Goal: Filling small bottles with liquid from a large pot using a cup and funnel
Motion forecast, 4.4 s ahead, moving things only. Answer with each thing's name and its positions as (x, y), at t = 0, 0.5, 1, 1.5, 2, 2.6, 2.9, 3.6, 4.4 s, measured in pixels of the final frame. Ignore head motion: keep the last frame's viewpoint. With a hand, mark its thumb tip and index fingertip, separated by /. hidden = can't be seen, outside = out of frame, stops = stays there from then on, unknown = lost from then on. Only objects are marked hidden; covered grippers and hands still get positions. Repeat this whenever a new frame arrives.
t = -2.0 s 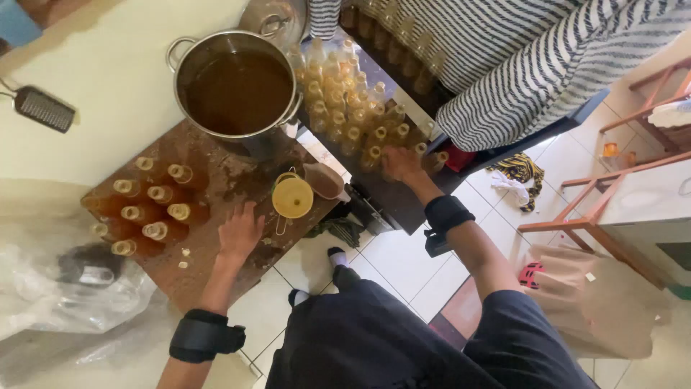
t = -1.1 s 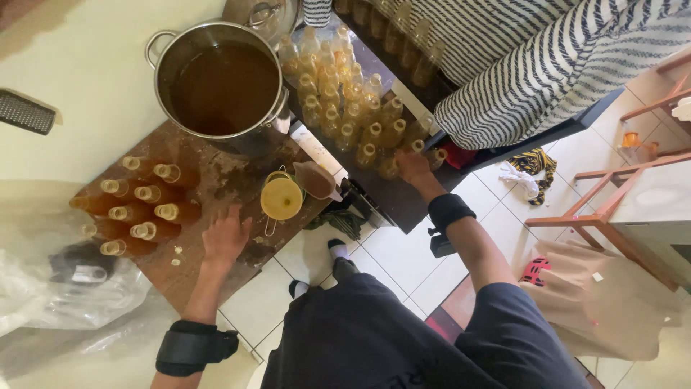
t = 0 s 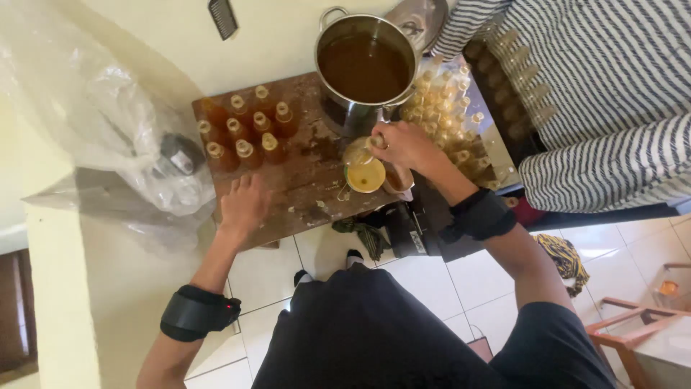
small clear bottle: (362, 149) (298, 190) (297, 198) (298, 203) (291, 201) (292, 195) (292, 195) (292, 195) hidden
yellow plastic funnel: (366, 175) (366, 175) (366, 175) (366, 175) (366, 175) (366, 175) (366, 175) (371, 168) (290, 171)
left hand: (269, 195)/(257, 181) (226, 227)/(212, 215) (216, 239)/(203, 223) (222, 235)/(210, 224) (229, 233)/(217, 225) (264, 215)/(251, 202) (284, 204)/(275, 190) (289, 202)/(280, 188) (250, 222)/(235, 212)
right hand: (371, 148)/(377, 136) (295, 181)/(298, 173) (300, 192)/(296, 182) (297, 195)/(295, 187) (291, 200)/(279, 183) (351, 156)/(350, 144) (382, 172)/(387, 162) (389, 165)/(385, 159) (308, 163)/(300, 161)

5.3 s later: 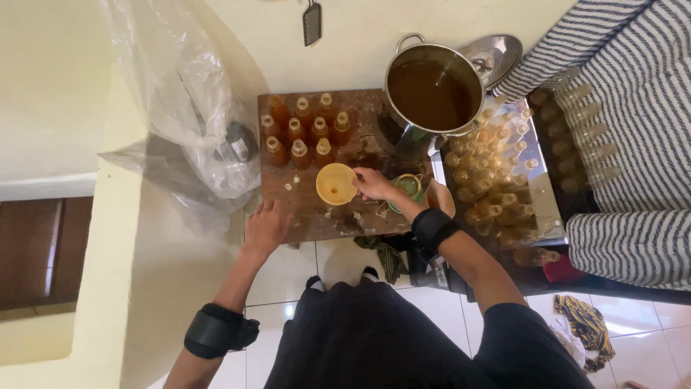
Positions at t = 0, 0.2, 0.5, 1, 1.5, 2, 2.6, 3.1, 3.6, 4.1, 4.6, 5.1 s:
small wire-handled strainer: (407, 187) (407, 187) (407, 187) (407, 187) (407, 187) (415, 186) (438, 163) (392, 150) (342, 154) (345, 147) stops
translucent plastic measuring cup: (439, 199) (439, 199) (439, 199) (444, 201) (442, 204) (438, 204) (497, 164) (483, 93) (436, 88) (436, 94) (432, 97) (415, 97)
left hand: (290, 218)/(278, 206) (297, 217)/(285, 206) (326, 204)/(321, 186) (391, 220)/(389, 204) (376, 231)/(375, 196) (380, 216)/(368, 200) (376, 205)/(375, 193) (337, 205)/(333, 182) (303, 215)/(294, 211) (304, 217)/(302, 213) (305, 217)/(302, 216) (303, 213)/(293, 210)
right hand: (350, 179)/(349, 173) (355, 177)/(356, 172) (392, 174)/(394, 169) (450, 211)/(454, 210) (439, 230)/(441, 234) (436, 226)/(432, 230) (509, 188)/(503, 195) (494, 110)/(485, 120) (443, 93)/(442, 103) (433, 103)/(438, 110) (426, 108)/(431, 113) (429, 109)/(427, 116)

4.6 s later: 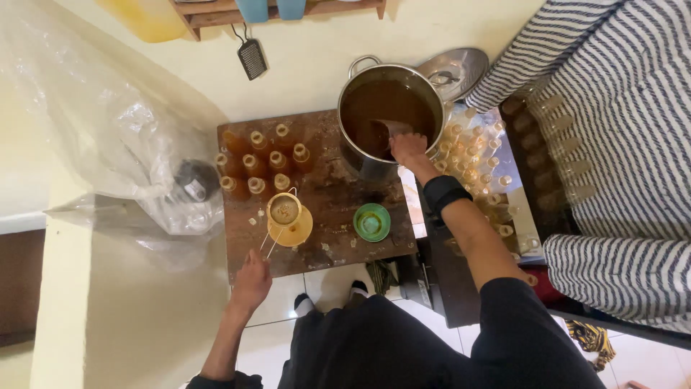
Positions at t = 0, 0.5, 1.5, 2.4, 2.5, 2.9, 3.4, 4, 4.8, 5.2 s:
small wire-handled strainer: (284, 210) (281, 211) (277, 223) (285, 226) (286, 228) (289, 228) (287, 227) (289, 226) (287, 229) (286, 231)
translucent plastic measuring cup: (390, 134) (374, 132) (394, 136) (395, 146) (397, 146) (400, 145) (401, 146) (374, 171) (327, 218) (326, 220)
right hand: (391, 139)/(397, 143) (395, 138)/(394, 144) (415, 144)/(407, 155) (409, 159)/(404, 169) (409, 160)/(401, 170) (412, 161)/(406, 172) (413, 162)/(408, 175) (405, 179)/(403, 195) (358, 213)/(362, 227) (356, 216)/(354, 221)

